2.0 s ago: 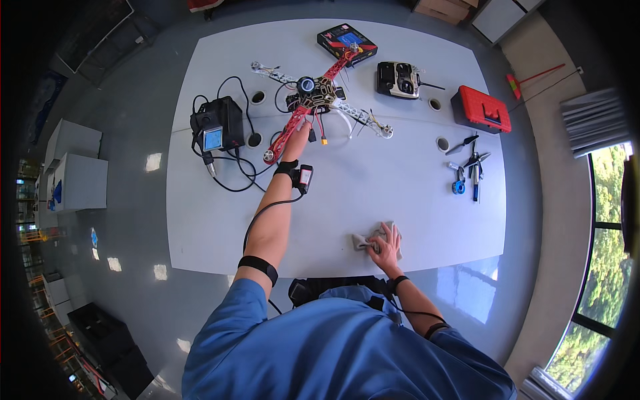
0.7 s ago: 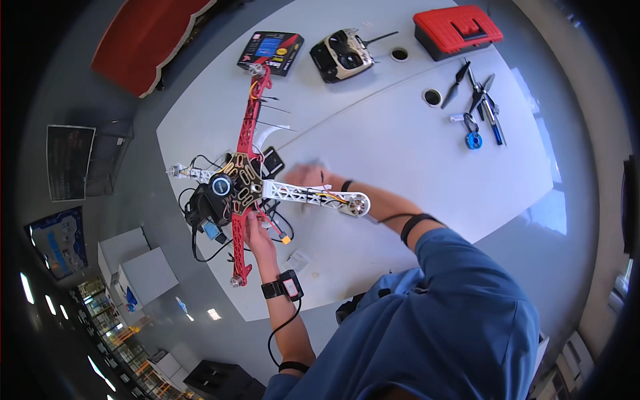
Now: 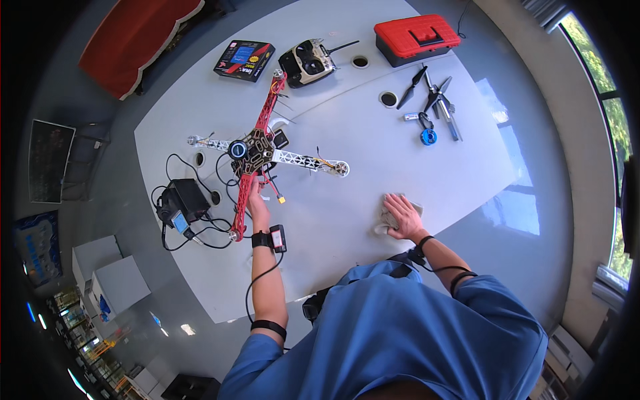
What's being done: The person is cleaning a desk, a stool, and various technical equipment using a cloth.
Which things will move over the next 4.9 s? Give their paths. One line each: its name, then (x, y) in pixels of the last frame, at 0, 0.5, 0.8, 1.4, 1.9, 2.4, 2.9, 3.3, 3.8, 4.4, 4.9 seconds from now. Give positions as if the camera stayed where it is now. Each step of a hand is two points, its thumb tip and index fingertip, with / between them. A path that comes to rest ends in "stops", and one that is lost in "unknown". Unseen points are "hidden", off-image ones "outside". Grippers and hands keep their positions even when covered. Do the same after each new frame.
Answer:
grey cleaning cloth: (396, 215) (388, 216) (409, 216) (471, 191) (468, 190) (468, 190) (468, 185) (460, 158) (445, 149) (434, 144) (439, 136)
bunch of black propellers: (426, 91) (426, 91) (426, 91) (430, 87) (421, 88) (420, 78) (476, 171) (478, 182) (450, 173) (449, 170) (452, 164)
left hand: (252, 178)/(255, 174) (257, 179)/(243, 178) (323, 203)/(300, 212) (431, 99)/(391, 79) (411, 95)/(398, 94) (407, 78)/(396, 78) (461, 172)/(457, 174) (470, 191)/(463, 184) (440, 168)/(438, 172) (440, 168)/(431, 172) (439, 177)/(437, 179)
right hand: (390, 229)/(386, 200) (381, 228)/(377, 200) (406, 232)/(395, 210) (464, 199)/(465, 179) (462, 202)/(463, 181) (461, 202)/(462, 181) (464, 197)/(463, 177) (465, 165)/(460, 155) (445, 150)/(434, 159) (437, 149)/(429, 142) (437, 133)/(428, 135)

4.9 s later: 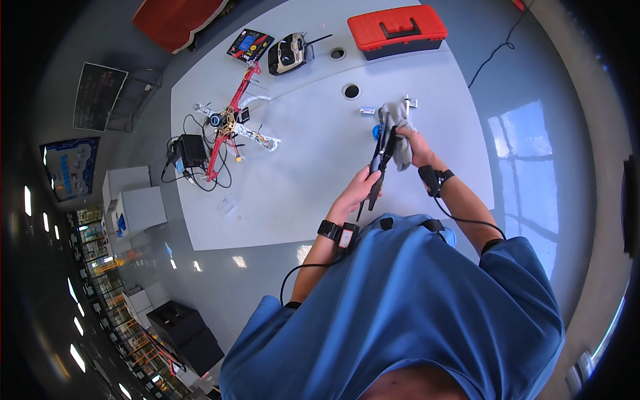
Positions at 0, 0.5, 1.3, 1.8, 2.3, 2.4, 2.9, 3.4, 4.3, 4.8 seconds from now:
grey cleaning cloth: (399, 133) (402, 149) (385, 152) (371, 163) (372, 171) (371, 167) (377, 173) (384, 184) (441, 157) (452, 171)
bunch of black propellers: (380, 160) (360, 148) (369, 149) (350, 154) (343, 157) (342, 152) (320, 145) (326, 142) (335, 135) (338, 141)
blue and silver desoldering pump: (408, 104) (408, 104) (408, 104) (408, 104) (408, 104) (408, 104) (408, 104) (408, 104) (408, 104) (401, 120)
left hand: (379, 173)/(381, 175) (368, 156)/(372, 153) (381, 165)/(368, 138) (348, 130)/(355, 138) (333, 133)/(347, 139) (338, 130)/(348, 137) (292, 132)/(296, 133) (296, 127)/(297, 128) (343, 137)/(323, 128) (417, 116)/(421, 97)
right hand: (395, 129)/(389, 130) (422, 133)/(397, 132) (377, 161)/(373, 153) (363, 169)/(363, 168) (368, 174)/(366, 178) (364, 171)/(363, 172) (373, 179)/(368, 173) (390, 192)/(388, 183) (433, 173)/(435, 153) (457, 187)/(457, 167)

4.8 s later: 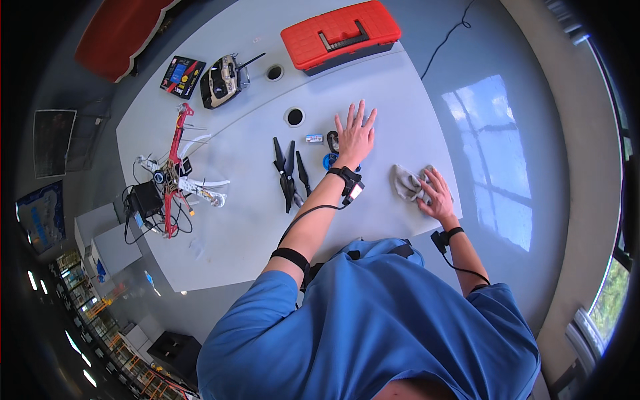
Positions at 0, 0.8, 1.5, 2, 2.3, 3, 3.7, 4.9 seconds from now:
grey cleaning cloth: (414, 184) (371, 78) (381, 198) (351, 113) (356, 108) (378, 157) (347, 95) (333, 91)
blue and silver desoldering pump: (353, 157) (346, 179) (338, 182) (336, 184) (337, 182) (336, 184) (339, 185) (333, 188)
left hand: (371, 131)/(374, 109) (341, 161)/(342, 142) (337, 162)/(338, 144) (338, 163)/(327, 144) (338, 165)/(327, 151) stops
right hand: (420, 199)/(419, 179) (373, 90)/(372, 71) (392, 212)/(379, 195) (360, 125)/(352, 107) (359, 125)/(356, 106) (389, 169)/(383, 148) (344, 103)/(348, 86) (333, 105)/(331, 90)

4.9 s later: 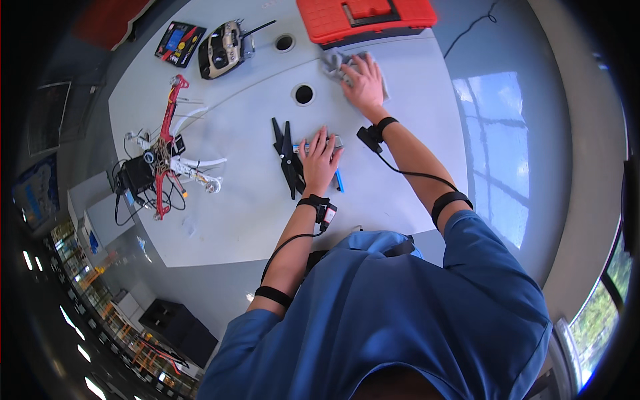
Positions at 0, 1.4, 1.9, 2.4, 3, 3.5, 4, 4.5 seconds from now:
grey cleaning cloth: (348, 70) (375, 163) (413, 182) (411, 181) (415, 186) (413, 188) (321, 149) (347, 218)
bunch of black propellers: (288, 157) (288, 162) (315, 144) (333, 122) (372, 98) stops
blue and silver desoldering pump: (337, 174) (328, 168) (350, 152) (373, 120) (407, 113) (408, 106) stops
blue solder spool: hidden (314, 177) (342, 164) (368, 136) (398, 129) (393, 114) stops
coiled black cable: hidden (313, 154) (342, 141) (363, 112) (395, 98) (397, 84) stops
small white and blue tube: hidden (297, 149) (327, 133) (346, 107) (392, 86) (399, 69) stops
small white charger cube: hidden (341, 166) (361, 156) (386, 142) (409, 162) stops
left hand: (341, 150)/(333, 137) (312, 164)/(283, 150) (357, 163)/(333, 136) (378, 130)/(354, 107) (406, 124)/(389, 99) (357, 133)/(338, 114) (293, 198)/(276, 187) (292, 199)/(278, 186)
right hand: (346, 85)/(346, 68) (376, 180)/(374, 160) (412, 200)/(413, 184) (412, 200)/(411, 184) (414, 202)/(414, 186) (413, 202)/(413, 188) (334, 159)/(319, 149) (354, 222)/(337, 214)

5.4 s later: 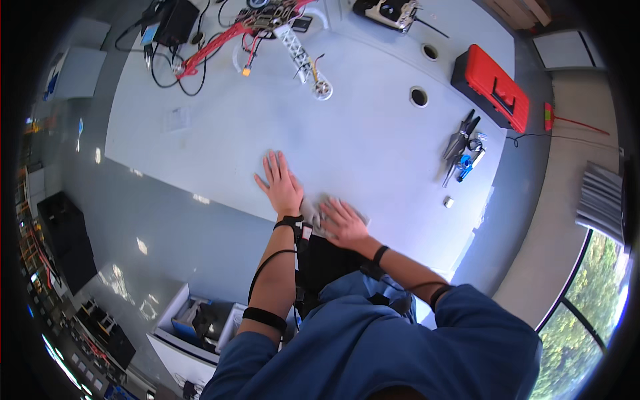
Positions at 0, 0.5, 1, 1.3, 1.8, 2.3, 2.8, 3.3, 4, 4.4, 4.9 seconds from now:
grey cleaning cloth: (332, 218) (381, 103) (332, 191) (310, 176) (257, 164) (360, 179) (237, 161) (176, 153) (194, 157) (184, 165) (171, 176)
yellow-topped stool: hidden hidden hidden hidden hidden hidden hidden hidden (182, 134) (187, 108) (184, 126)
left hand: (290, 174)/(281, 152) (294, 168)/(285, 147) (297, 164)/(286, 145) (269, 190)/(269, 172) (241, 209)/(230, 194) (250, 203)/(253, 206) (199, 209)/(203, 211) (176, 201)/(180, 201) (184, 150)/(178, 134) (183, 119)/(183, 110) (181, 142)/(182, 131)
right hand: (330, 226)/(322, 210) (377, 117)/(382, 100) (330, 213)/(335, 197) (307, 206)/(312, 171) (273, 192)/(257, 160) (353, 209)/(370, 174) (237, 193)/(234, 163) (176, 173)/(175, 149) (194, 164)/(196, 155) unknown

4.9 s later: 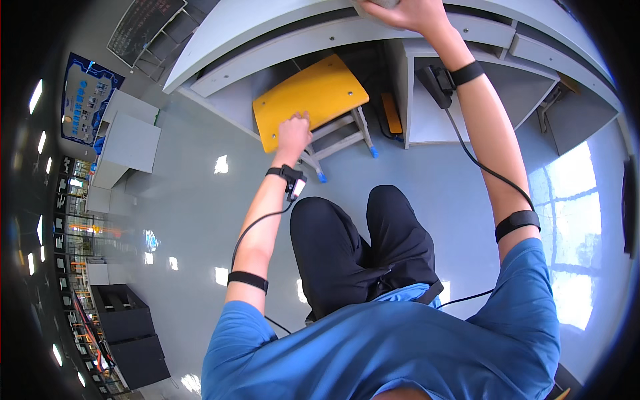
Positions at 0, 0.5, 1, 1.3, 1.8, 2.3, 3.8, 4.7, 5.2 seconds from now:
grey cleaning cloth: (374, 5) (363, 103) (334, 130) (336, 107) (354, 126) (278, 160) (354, 137) (371, 93) (381, 85)
yellow-topped stool: (309, 101) (317, 133) (317, 144) (320, 141) (318, 145) (324, 139) (318, 140) (335, 98) (336, 95)
left hand: (305, 132)/(305, 113) (311, 174)/(313, 154) (289, 164)/(273, 149) (291, 160)/(278, 145) (263, 167)/(265, 161) (248, 169)/(250, 156) (266, 154)/(260, 142) (309, 107)/(306, 100) (284, 108)/(294, 98)
right hand: (368, 2)/outside (366, 110)/(368, 86) (327, 139)/(322, 113) (322, 117)/(326, 90) (347, 129)/(353, 103) (271, 176)/(270, 145) (345, 150)/(351, 115) (364, 99)/(373, 78) (375, 90)/(381, 76)

